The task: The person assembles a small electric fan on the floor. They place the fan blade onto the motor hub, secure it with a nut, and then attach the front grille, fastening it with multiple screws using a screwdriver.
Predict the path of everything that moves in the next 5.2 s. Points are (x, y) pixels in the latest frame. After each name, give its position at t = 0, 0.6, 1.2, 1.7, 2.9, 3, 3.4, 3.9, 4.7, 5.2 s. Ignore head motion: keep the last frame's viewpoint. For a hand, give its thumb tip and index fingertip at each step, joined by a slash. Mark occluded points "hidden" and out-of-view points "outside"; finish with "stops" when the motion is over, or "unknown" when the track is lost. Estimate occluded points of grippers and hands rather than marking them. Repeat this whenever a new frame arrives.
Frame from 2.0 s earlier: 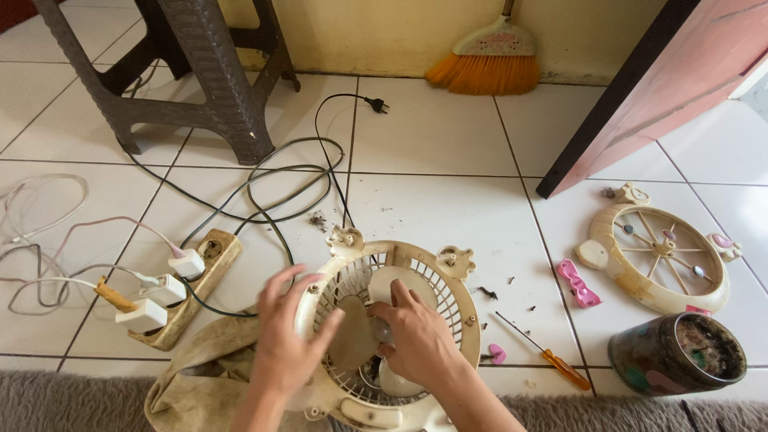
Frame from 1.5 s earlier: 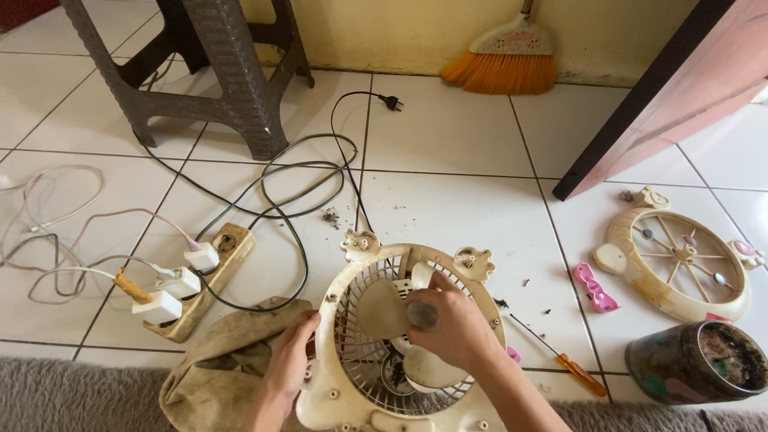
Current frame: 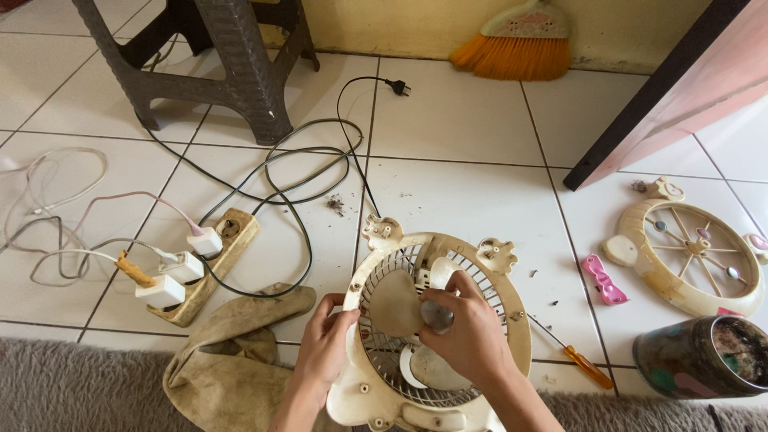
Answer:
cream plastic electric fan body with blades: (434, 330) (435, 324) (429, 317) (429, 321) (426, 317) (426, 317) (426, 320) (429, 319) (424, 319) (421, 317)
left hand: (353, 312)/(323, 304) (352, 307)/(329, 293) (345, 318)/(331, 289) (352, 297)/(346, 289) (361, 331)/(379, 308) (356, 328)/(374, 319) (370, 333)/(388, 311) (361, 331)/(379, 315) (359, 333)/(370, 330) (360, 324)/(376, 313)
right hand: (426, 333)/(421, 292) (430, 332)/(418, 294) (419, 325)/(417, 282) (431, 325)/(416, 280) (484, 337)/(469, 243) (476, 345)/(466, 245) (470, 337)/(462, 252) (469, 340)/(464, 256) (456, 337)/(434, 266) (455, 332)/(426, 268)

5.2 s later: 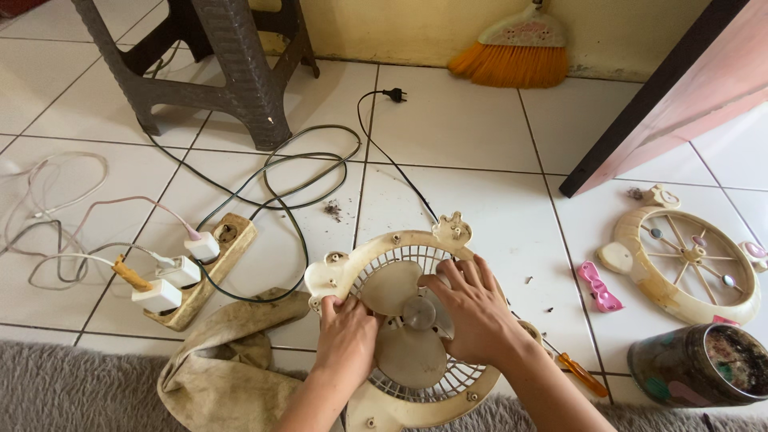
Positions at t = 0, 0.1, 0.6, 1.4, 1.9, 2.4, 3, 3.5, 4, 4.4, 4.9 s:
left hand: (356, 333)/(372, 321) (356, 333)/(368, 327) (360, 335)/(375, 316) (362, 336)/(377, 323) (360, 347)/(368, 346) (357, 340)/(365, 349) (360, 343)/(376, 324) (362, 333)/(370, 334) (357, 328)/(370, 330) (356, 337)/(376, 340) (353, 328)/(304, 300)
right hand: (450, 342)/(421, 277) (458, 335)/(423, 278) (452, 334)/(427, 281) (458, 333)/(426, 278) (460, 331)/(423, 280) (448, 342)/(424, 284) (454, 340)/(427, 289) (456, 325)/(431, 294) (452, 334)/(436, 297) (465, 344)/(440, 280) (502, 305)/(509, 283)

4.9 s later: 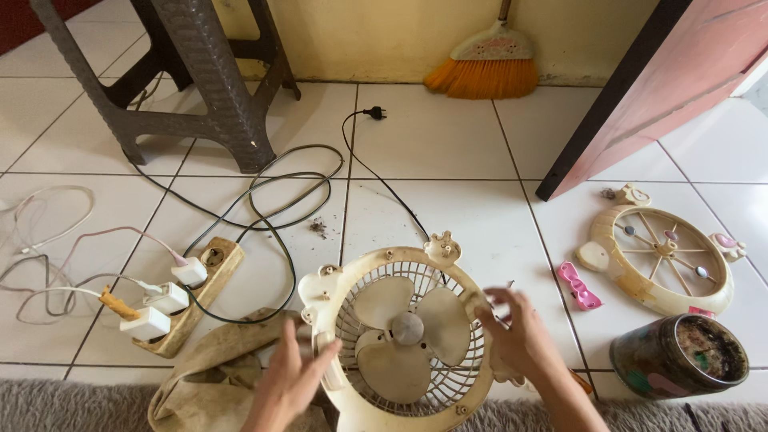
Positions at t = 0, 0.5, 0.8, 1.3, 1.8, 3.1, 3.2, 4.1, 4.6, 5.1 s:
cream plastic electric fan body with blades: (404, 337) (386, 327) (392, 326) (393, 326) (391, 325) (393, 330) (390, 332) (387, 331) (388, 333) (384, 326)
orange-handled screwdriver: (578, 380) (578, 380) (549, 349) (567, 314) (495, 312) (401, 297) (395, 302) (423, 321) (431, 319) (416, 307)
left hand: (337, 339)/(287, 315) (322, 330)/(283, 304) (384, 341)/(358, 297) (385, 361)/(356, 312) (388, 358)/(356, 312) (393, 351)/(373, 302) (402, 343)/(388, 314) (418, 331)/(417, 325) (419, 330)/(420, 308) (419, 330)/(412, 306)
right hand: (477, 308)/(483, 286) (507, 311)/(506, 300) (546, 358)/(546, 350) (561, 324)/(557, 312) (488, 324)/(486, 313) (399, 321)/(397, 306) (397, 323)/(394, 304) (398, 317)/(421, 312) (412, 312)/(426, 311) (409, 310)/(414, 306)

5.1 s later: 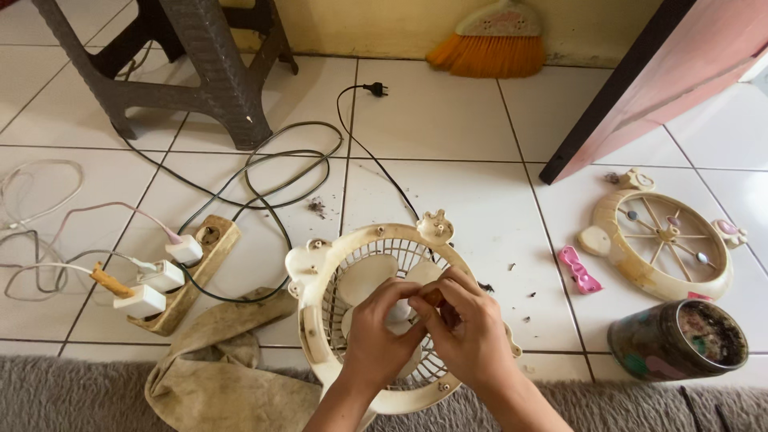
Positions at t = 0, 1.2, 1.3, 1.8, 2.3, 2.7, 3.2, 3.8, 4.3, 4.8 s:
cream plastic electric fan body with blades: (389, 316) (400, 309) (399, 308) (409, 304) (404, 293) stops
orange-handled screwdriver: (432, 304) (416, 318) (415, 314) (424, 318) (406, 300) (409, 303) (411, 305) (410, 309) (412, 309) (417, 304)
left hand: (425, 320)/(418, 296) (393, 390)/(367, 419) (382, 389)/(366, 426) (377, 361)/(390, 374) (386, 352)/(404, 364) (386, 355)/(407, 367) (388, 358)/(408, 367) stops
right hand: (416, 301)/(422, 297) (405, 331)/(408, 320) (414, 319)/(419, 311) (435, 324)/(435, 320) (413, 295)/(397, 277) (417, 304)/(411, 296) (435, 308)/(423, 299) (428, 314)/(406, 297) (435, 297)/(408, 280) (431, 304)/(416, 280)

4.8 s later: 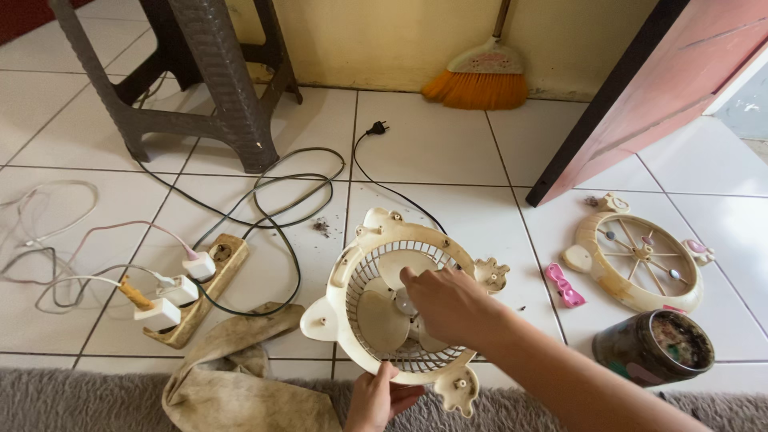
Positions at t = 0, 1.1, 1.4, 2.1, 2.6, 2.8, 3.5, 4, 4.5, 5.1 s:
orange-handled screwdriver: (419, 305) (420, 305) (423, 306) (423, 307) (420, 301) (431, 305) (554, 334) (549, 340) (549, 340) (563, 326)
left hand: (392, 365)/(407, 373) (392, 366)/(404, 372) (393, 365)/(405, 371) (391, 369)/(403, 374) (387, 365)/(398, 370) (387, 360)/(399, 369) (361, 341)/(372, 350) (347, 326)/(354, 339) (440, 328)/(399, 265) (427, 345)/(414, 271)
right hand: (432, 304)/(418, 283) (420, 296)/(425, 290) (437, 305)/(418, 289) (439, 318)/(424, 298) (425, 290)/(425, 284) (440, 288)/(441, 281) (552, 348)/(561, 332) (490, 333)/(490, 319) (493, 330)/(495, 323) (552, 325)/(554, 321)

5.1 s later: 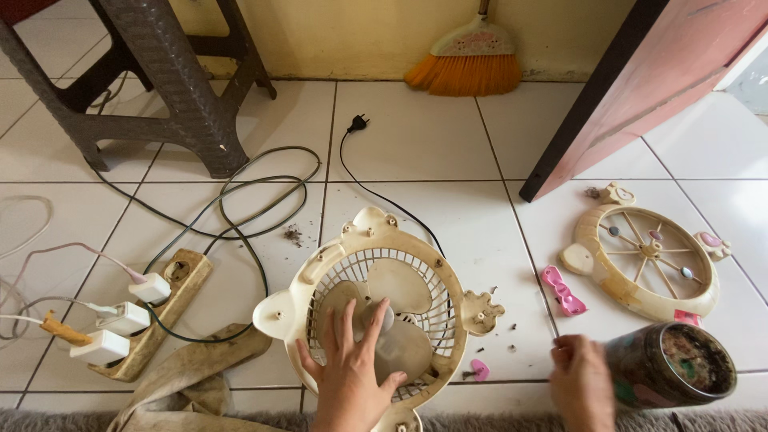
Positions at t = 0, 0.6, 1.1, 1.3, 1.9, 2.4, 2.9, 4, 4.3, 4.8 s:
orange-handled screwdriver: (562, 348) (437, 291) (419, 296) (409, 301) (389, 299) (415, 296) (391, 280) (396, 285) (403, 279) (404, 289)
left hand: (402, 380)/(386, 295) (404, 378)/(383, 293) (406, 377)/(382, 291) (406, 376)/(382, 291) (406, 374)/(377, 294) (399, 378)/(381, 289) (408, 290)/(395, 277) (404, 299)/(411, 286) (404, 301)/(407, 278) (403, 302)/(409, 286)
right hand: (549, 346)/(552, 340) (451, 311)/(424, 293) (429, 320)/(422, 307) (422, 319)/(418, 305) (402, 292)/(389, 286) (430, 302)/(418, 291) (401, 279)/(380, 264) (394, 292)/(384, 276) (392, 286)/(417, 285) (400, 299)/(395, 283)

